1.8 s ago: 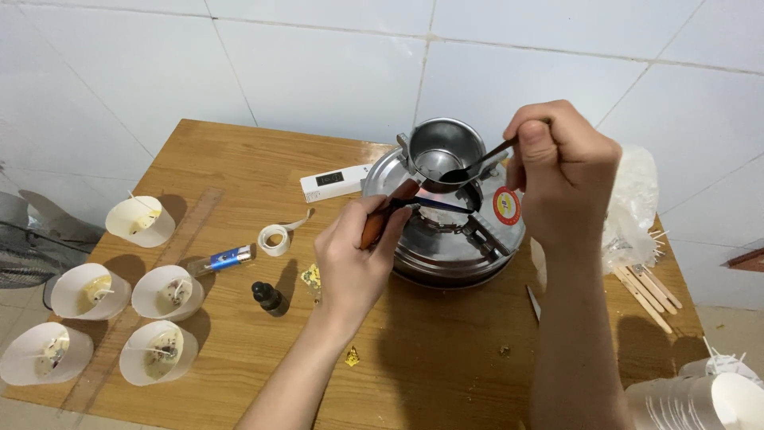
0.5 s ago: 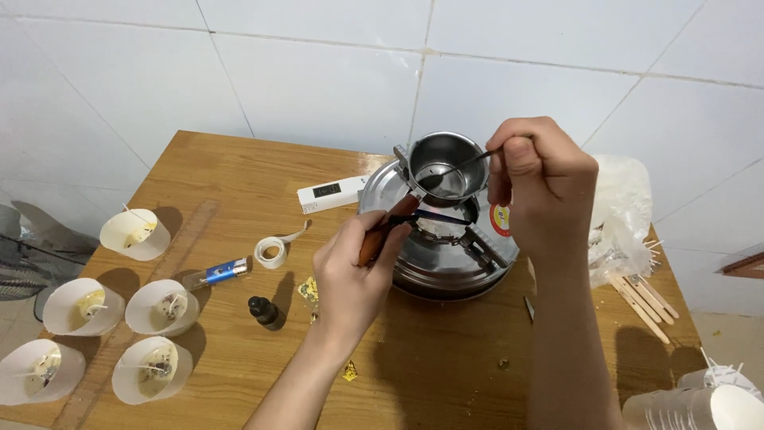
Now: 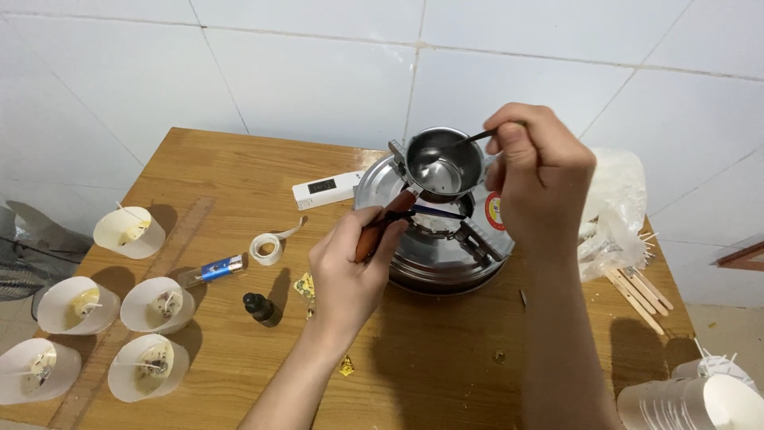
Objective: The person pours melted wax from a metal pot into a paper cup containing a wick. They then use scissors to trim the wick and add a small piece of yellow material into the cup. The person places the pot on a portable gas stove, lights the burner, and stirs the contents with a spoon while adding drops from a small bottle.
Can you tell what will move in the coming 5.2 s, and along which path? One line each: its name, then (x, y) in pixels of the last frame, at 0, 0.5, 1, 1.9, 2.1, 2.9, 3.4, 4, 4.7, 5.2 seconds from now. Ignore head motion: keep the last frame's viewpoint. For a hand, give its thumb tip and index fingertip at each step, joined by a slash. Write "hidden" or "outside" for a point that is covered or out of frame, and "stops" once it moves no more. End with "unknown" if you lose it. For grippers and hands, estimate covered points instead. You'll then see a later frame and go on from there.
dark metal spoon: (462, 143) (485, 162) (466, 165) (482, 164) (476, 140) (454, 145) (483, 146) (485, 167) (467, 163) (467, 140)
right hand: (516, 122)/(489, 133) (536, 122)/(510, 145) (517, 122)/(488, 145) (525, 117)/(497, 145) (530, 114)/(499, 133) (509, 120)/(480, 134) (545, 111)/(510, 124) (540, 116)/(507, 139) (516, 122)/(489, 142) (525, 113)/(495, 124)

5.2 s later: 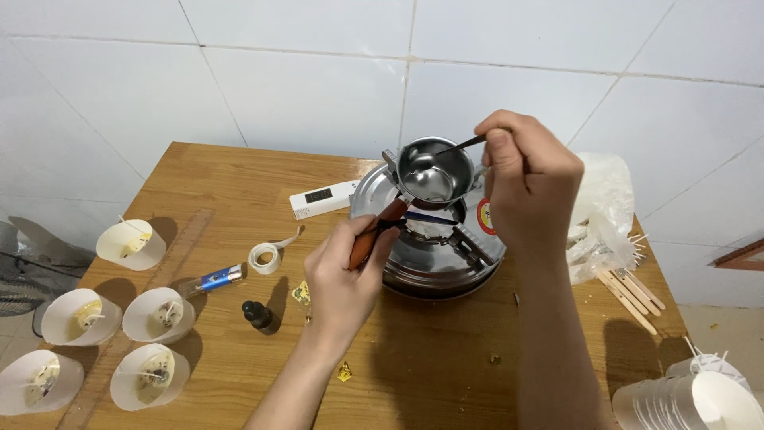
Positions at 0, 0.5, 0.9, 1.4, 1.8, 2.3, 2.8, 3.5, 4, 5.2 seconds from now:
dark metal spoon: (452, 149) (472, 158) (448, 168) (462, 146) (469, 172) (456, 158) (460, 149) (460, 150) (476, 160) (480, 175)
right hand: (505, 123)/(478, 133) (523, 117)/(498, 132) (499, 131)/(473, 150) (512, 121)/(489, 131) (513, 126)/(493, 149) (493, 131)/(470, 147) (500, 123)/(478, 138) (499, 122)/(480, 137) (522, 112)/(500, 136) (527, 124)/(498, 151)

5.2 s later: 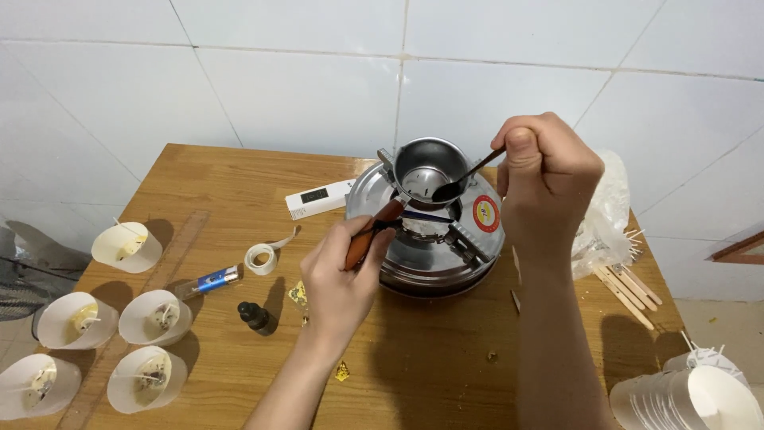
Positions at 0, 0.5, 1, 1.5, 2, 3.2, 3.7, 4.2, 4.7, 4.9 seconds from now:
dark metal spoon: (472, 172) (450, 167) (459, 145) (468, 147) (467, 147) (437, 167) (451, 147) (461, 145) (463, 170) (464, 154)
right hand: (518, 120)/(490, 147) (496, 123)/(475, 147) (515, 115)/(489, 132) (526, 107)/(502, 122) (525, 118)/(500, 129) (481, 134)/(463, 153) (503, 128)/(477, 139) (513, 122)/(489, 130) (508, 130)/(483, 151) (511, 125)/(485, 139)

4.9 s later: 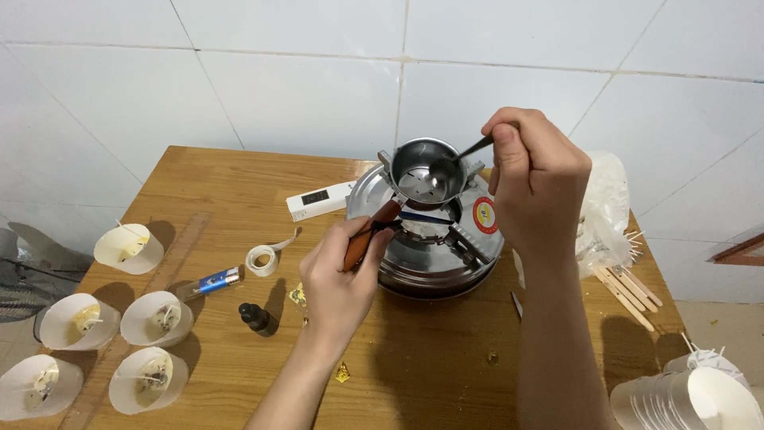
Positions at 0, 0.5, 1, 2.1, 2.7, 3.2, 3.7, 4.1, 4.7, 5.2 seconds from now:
small steel pot with wooden handle: (427, 173) (426, 175) (409, 169) (409, 168) (412, 167) (413, 170) (414, 169) (411, 167) (411, 168) (415, 172)
dark metal spoon: (463, 155) (460, 173) (428, 168) (429, 150) (428, 153) (439, 151) (450, 158) (435, 171) (433, 167) (433, 154)
left hand: (386, 233)/(371, 223) (384, 231)/(371, 220) (372, 226)/(351, 224) (371, 228)/(352, 224) (372, 229)/(354, 222) (374, 231)/(356, 226) stops
right hand: (509, 126)/(484, 141) (498, 128)/(475, 150) (466, 134)/(446, 154) (468, 133)/(452, 144) (472, 132)/(455, 145) (473, 125)/(457, 137) (488, 122)/(469, 141) (474, 132)/(457, 151) (477, 132)/(459, 149) (475, 127)/(459, 142)

